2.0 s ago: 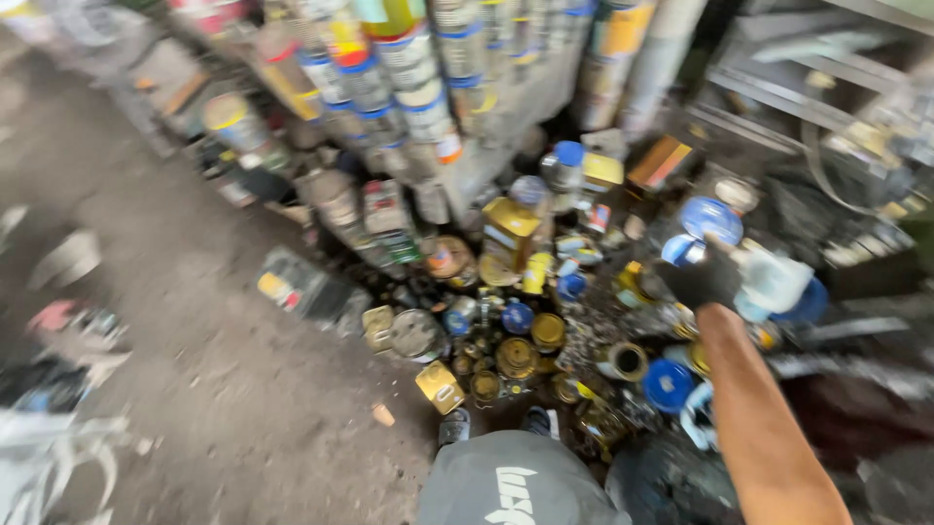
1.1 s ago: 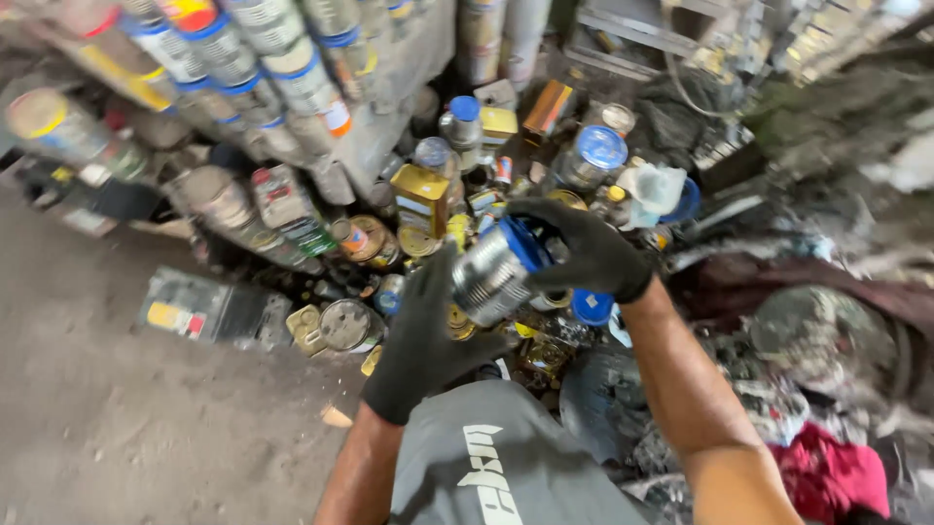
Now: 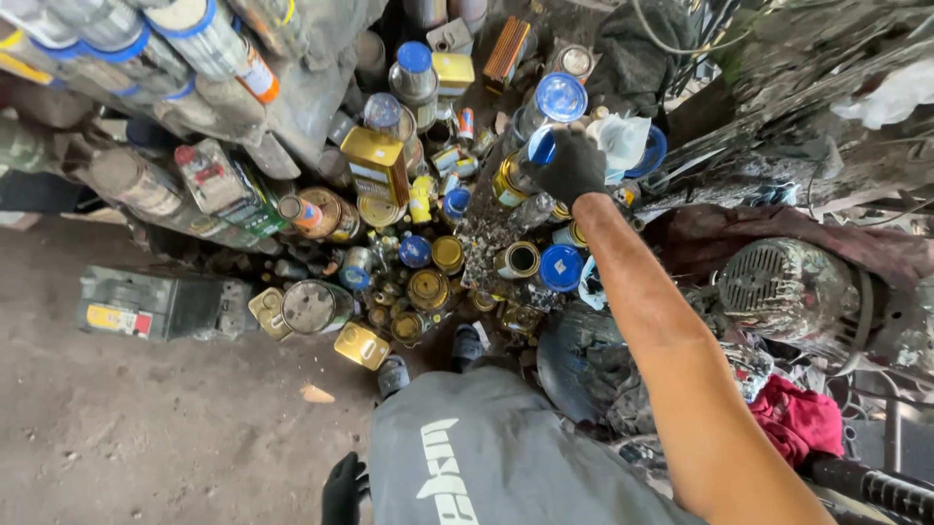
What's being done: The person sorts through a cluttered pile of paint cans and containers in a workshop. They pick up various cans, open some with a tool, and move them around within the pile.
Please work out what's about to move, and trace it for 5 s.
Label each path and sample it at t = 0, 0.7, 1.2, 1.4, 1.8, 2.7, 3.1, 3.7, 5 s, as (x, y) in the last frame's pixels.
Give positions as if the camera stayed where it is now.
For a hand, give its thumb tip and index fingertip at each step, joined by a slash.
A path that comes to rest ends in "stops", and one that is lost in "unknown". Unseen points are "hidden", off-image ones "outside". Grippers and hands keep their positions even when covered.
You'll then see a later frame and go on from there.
ribbed metal can of grey paint: (556, 273) (548, 278) (538, 292) (519, 303) (420, 362) (343, 436) (428, 383) (424, 334) (397, 318)
blue plastic lid with white sticker: (562, 267) (550, 274) (545, 288) (529, 297) (457, 334) (412, 400) (456, 374) (554, 154) (563, 152)
left hand: (347, 449)/(352, 453) (343, 442)/(345, 448) (353, 399)/(352, 394) (408, 382)/(384, 350) (461, 396)/(419, 310) (394, 451)/(368, 363) (445, 415)/(429, 332) (448, 377)/(407, 299) (425, 361)/(390, 301)
right hand: (525, 165)/(554, 130) (558, 282)/(548, 239) (552, 293)/(550, 254) (516, 317)/(534, 267) (429, 379)/(451, 296) (411, 391)/(422, 351) (453, 376)/(479, 337) (573, 161)/(586, 154) (678, 159)/(683, 174)

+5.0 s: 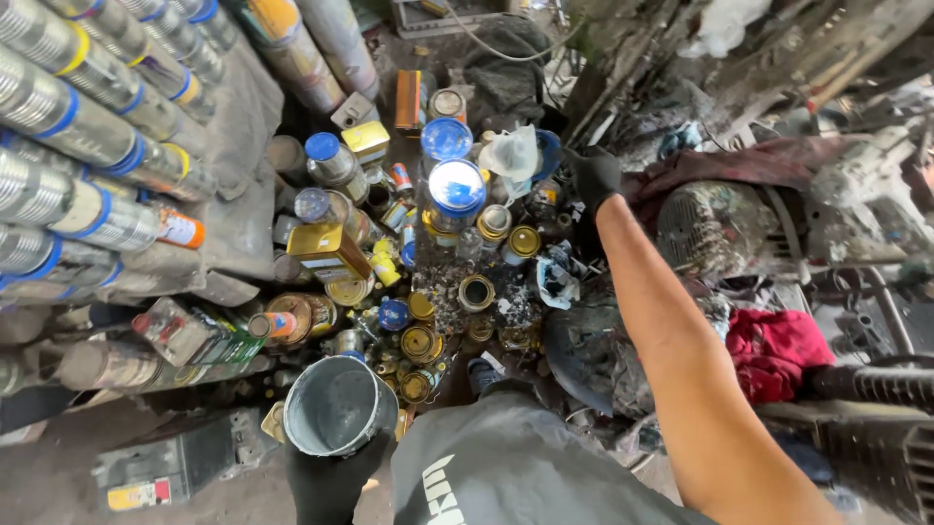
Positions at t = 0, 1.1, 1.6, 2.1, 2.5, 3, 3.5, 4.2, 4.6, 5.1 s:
ribbed metal can of grey paint: (337, 408) (404, 388) (436, 400) (395, 441) (372, 467) (341, 470) (361, 441) (393, 412) (406, 408) (407, 400)
long paint-stained stirring stick: hidden outside (872, 428) (696, 475) outside (427, 457) (440, 427) (490, 380) (496, 370) (508, 359)
left hand: (382, 435)/(332, 392) (437, 433)/(419, 362) (457, 458)/(436, 380) (424, 480)/(359, 407) (398, 493)/(321, 435) (370, 502)/(286, 449) (384, 473)/(315, 421) (410, 446)/(355, 389) (420, 445)/(368, 383) (422, 433)/(372, 374)
right hand: (562, 150)/(575, 159) outside (872, 409)/(893, 416) (780, 505)/(781, 487) outside (346, 519)/(341, 507) (373, 475)/(373, 469) (417, 394)/(410, 389) (436, 414)/(433, 412) (453, 387)/(444, 387)

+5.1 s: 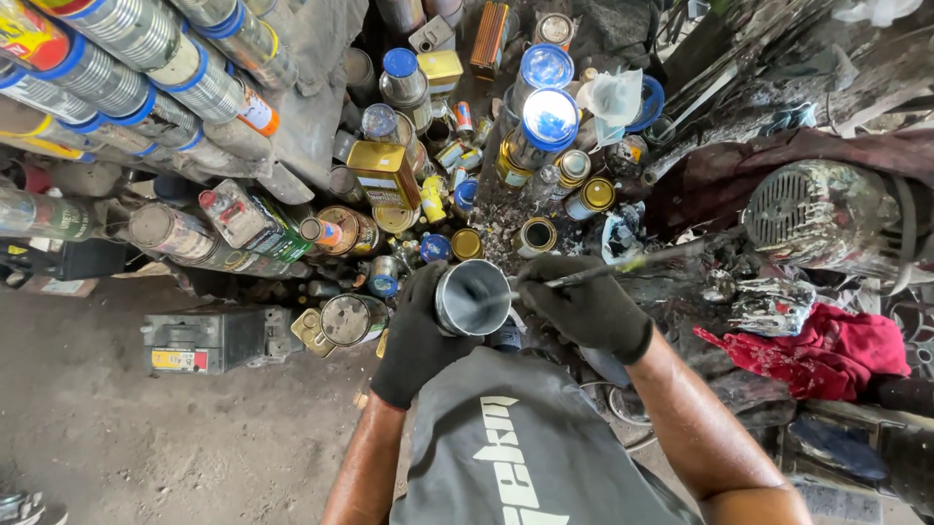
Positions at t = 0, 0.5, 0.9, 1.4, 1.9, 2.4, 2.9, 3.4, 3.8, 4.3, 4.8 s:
ribbed metal can of grey paint: (473, 298) (480, 291) (487, 287) (493, 284) (490, 282) (493, 278) (500, 279) (515, 274) (519, 273) (522, 249) (532, 230)
long paint-stained stirring stick: (591, 273) (603, 275) (593, 261) (592, 257) (594, 252) (598, 246) (610, 252) (626, 255) (620, 271) (619, 297) (629, 284)
left hand: (480, 333)/(445, 265) (490, 329)/(455, 257) (494, 325)/(462, 253) (498, 322)/(466, 249) (497, 318)/(468, 250) (500, 316)/(469, 245) (501, 320)/(478, 244) (513, 310)/(490, 239) (522, 310)/(498, 239) (521, 276)/(511, 222) (528, 257)/(523, 201)
right hand: (528, 290)/(518, 289) (531, 273)/(525, 270) (529, 284)/(523, 279) (539, 274)/(535, 277) (538, 261)/(537, 267) (539, 254)/(536, 257) (549, 259)/(543, 262) (565, 252)/(556, 251) (577, 276)/(570, 272) (585, 287)/(578, 279) (594, 269)/(588, 257)

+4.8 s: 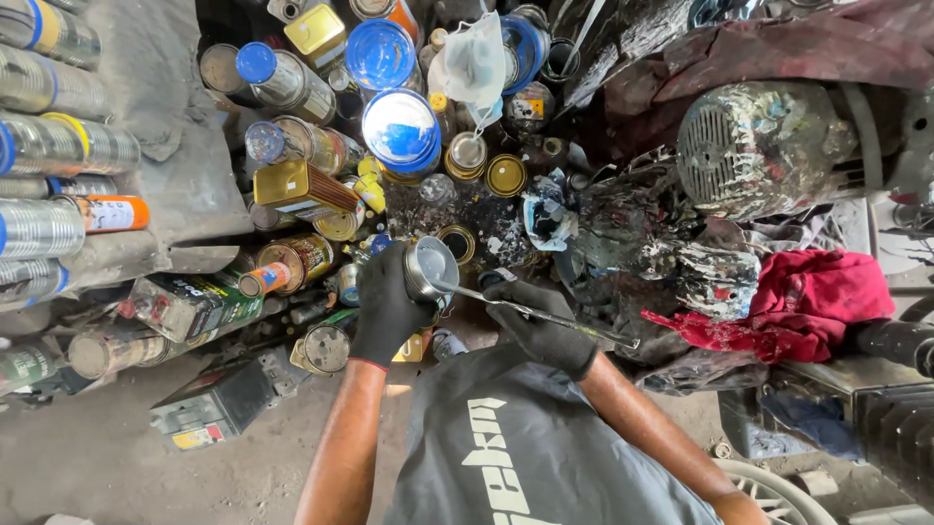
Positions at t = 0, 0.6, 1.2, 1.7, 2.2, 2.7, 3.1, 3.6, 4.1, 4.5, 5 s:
ribbed metal can of grey paint: (429, 270) (430, 261) (430, 259) (430, 259) (431, 260) (430, 259) (429, 259) (428, 259) (429, 266) (434, 265) (367, 312)
long paint-stained stirring stick: (537, 314) (540, 302) (545, 300) (545, 301) (546, 301) (554, 300) (560, 304) (557, 291) (533, 290) (507, 294) (441, 214)
left hand: (436, 297)/(406, 245) (434, 291)/(406, 236) (427, 293)/(406, 234) (426, 290)/(406, 232) (423, 290)/(408, 235) (426, 292)/(407, 234) (423, 294)/(406, 233) (420, 293)/(406, 235) (421, 298)/(406, 242) (446, 287)/(404, 247) (408, 345)/(357, 295)
right hand: (494, 310)/(486, 295) (494, 299)/(487, 286) (498, 296)/(489, 284) (496, 296)/(487, 283) (498, 295)/(489, 282) (504, 293)/(496, 278) (513, 297)/(506, 283) (522, 287)/(516, 269) (494, 281)/(488, 267) (477, 284)/(473, 274) (450, 238)/(463, 212)

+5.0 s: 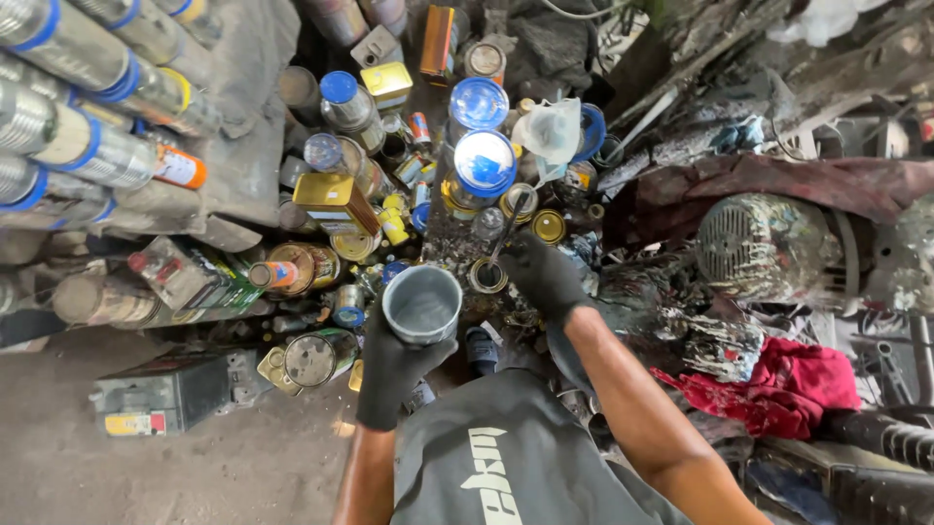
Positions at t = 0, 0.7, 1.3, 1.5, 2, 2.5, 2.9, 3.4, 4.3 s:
ribbed metal can of grey paint: (422, 305) (321, 394) (311, 347) (283, 370) (238, 436) (204, 393) (223, 339) (273, 370) (524, 366)
blue plastic lid with white sticker: (485, 160) (450, 141) (339, 284) (313, 324) (240, 419) (212, 382) (228, 332) (280, 362) (526, 366)
long paint-stained stirring stick: (506, 235) (524, 205) stops
left hand: (453, 344)/(417, 287) (357, 419)/(288, 382) (352, 381)/(279, 334) (326, 399)/(242, 352) (286, 460)/(160, 450) (221, 428)/(106, 424) (250, 374)/(140, 360) (267, 444)/(176, 381) (525, 339)/(529, 330)
right hand: (500, 261)/(513, 242) (437, 186)/(437, 107) (336, 331)/(299, 231) (309, 372)/(294, 275) (246, 475)/(179, 421) (228, 437)/(149, 391) (256, 376)/(181, 333) (279, 323)/(264, 313) (553, 351)/(527, 343)

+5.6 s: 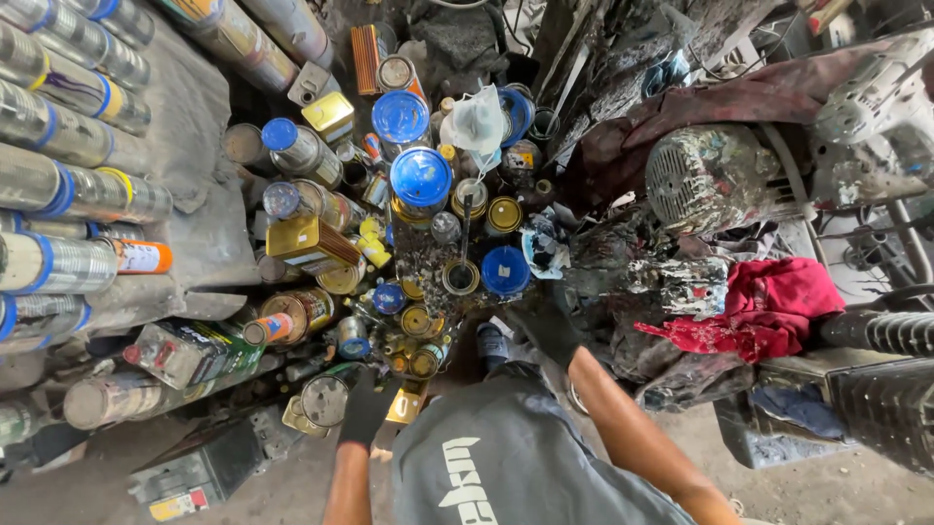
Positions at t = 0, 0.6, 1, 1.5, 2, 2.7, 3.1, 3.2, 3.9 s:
small can with gold lid: (504, 217) (496, 224) (500, 220) (506, 219) (501, 217) (493, 240) stops
left hand: (398, 378)/(383, 366) (381, 446)/(366, 445) (388, 418)/(372, 411) (403, 401)/(398, 398) (403, 424)/(395, 411) (399, 429)/(383, 422) (396, 435)/(381, 432) (398, 434)/(383, 432) (407, 419)/(389, 414)
right hand: (512, 305)/(509, 305) (501, 230)/(500, 219) (500, 237)/(501, 210) (500, 236)/(514, 198) (489, 233)/(509, 201) (475, 215)/(477, 186) (463, 217)/(469, 195) (470, 214)/(472, 196) (486, 239)/(493, 222)

